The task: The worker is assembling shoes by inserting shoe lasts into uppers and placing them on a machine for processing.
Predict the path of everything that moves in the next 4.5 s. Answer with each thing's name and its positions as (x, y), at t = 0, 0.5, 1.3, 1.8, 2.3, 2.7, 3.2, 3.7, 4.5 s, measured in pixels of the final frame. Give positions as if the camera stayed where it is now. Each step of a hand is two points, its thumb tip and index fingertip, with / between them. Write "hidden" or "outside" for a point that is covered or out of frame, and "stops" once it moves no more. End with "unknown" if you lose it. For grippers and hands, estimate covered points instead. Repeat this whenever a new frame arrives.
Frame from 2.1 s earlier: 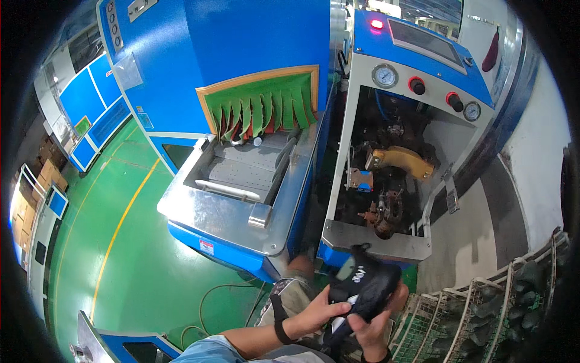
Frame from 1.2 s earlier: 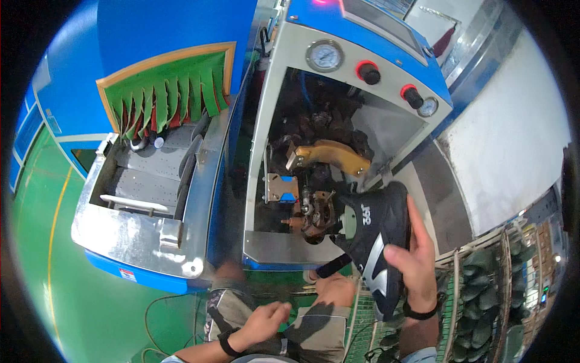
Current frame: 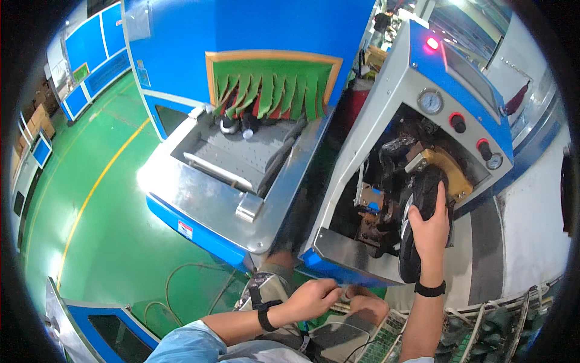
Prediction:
black sneaker with white logo: (419, 218) (406, 238) (388, 304) (327, 329) (310, 319) (316, 312) (322, 321) (188, 178) (174, 173)
green shoe last: hidden hidden (423, 248) (418, 253) (454, 255) outside outside hidden hidden
black sneaker with white logo: (229, 122) (229, 122) (229, 122) (229, 122) (229, 122) (229, 122) (229, 122) (229, 122) (212, 117)
left hand: (343, 291)/(335, 293) (456, 208)/(446, 198) (373, 282)/(370, 277) (326, 330)/(323, 313) (303, 314)/(307, 304) (305, 288)/(310, 287) (324, 308)/(316, 292) (150, 194)/(152, 177) (215, 131)/(202, 124)
right hand: (417, 210)/(445, 185) (409, 225)/(443, 210) (375, 321)/(414, 306) (429, 278)/(408, 264) (447, 291)/(470, 259) outside outside outside (353, 294)/(351, 297)

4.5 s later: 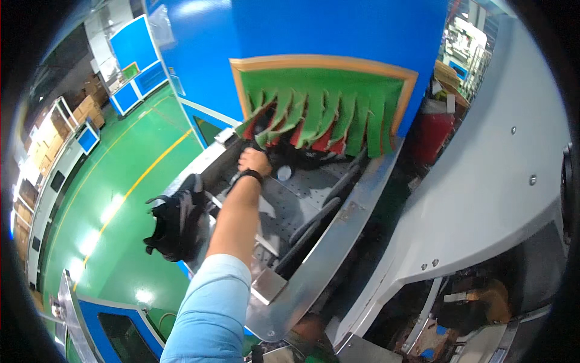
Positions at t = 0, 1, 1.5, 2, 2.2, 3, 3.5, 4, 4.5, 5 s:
black sneaker with white logo: (258, 145) outside outside outside outside (474, 357) outside outside outside outside
green shoe last: hidden outside outside (466, 355) (471, 339) (461, 357) outside outside hidden hidden
left hand: (262, 161)/(248, 152) outside outside outside outside outside outside outside outside outside

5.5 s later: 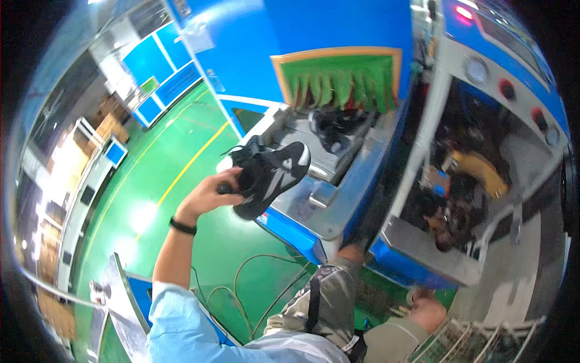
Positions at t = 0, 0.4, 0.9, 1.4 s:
black sneaker with white logo: hidden (244, 161) (114, 320) hidden
black sneaker with white logo: (267, 177) (252, 180) (127, 332) hidden
left hand: (238, 200)/(234, 191) (241, 191)/(233, 187) (125, 332)/(118, 330) (185, 202)/(184, 203)
right hand: (416, 360)/(422, 355) (418, 316)/(422, 310) (398, 303)/(400, 294) (420, 307)/(420, 306)

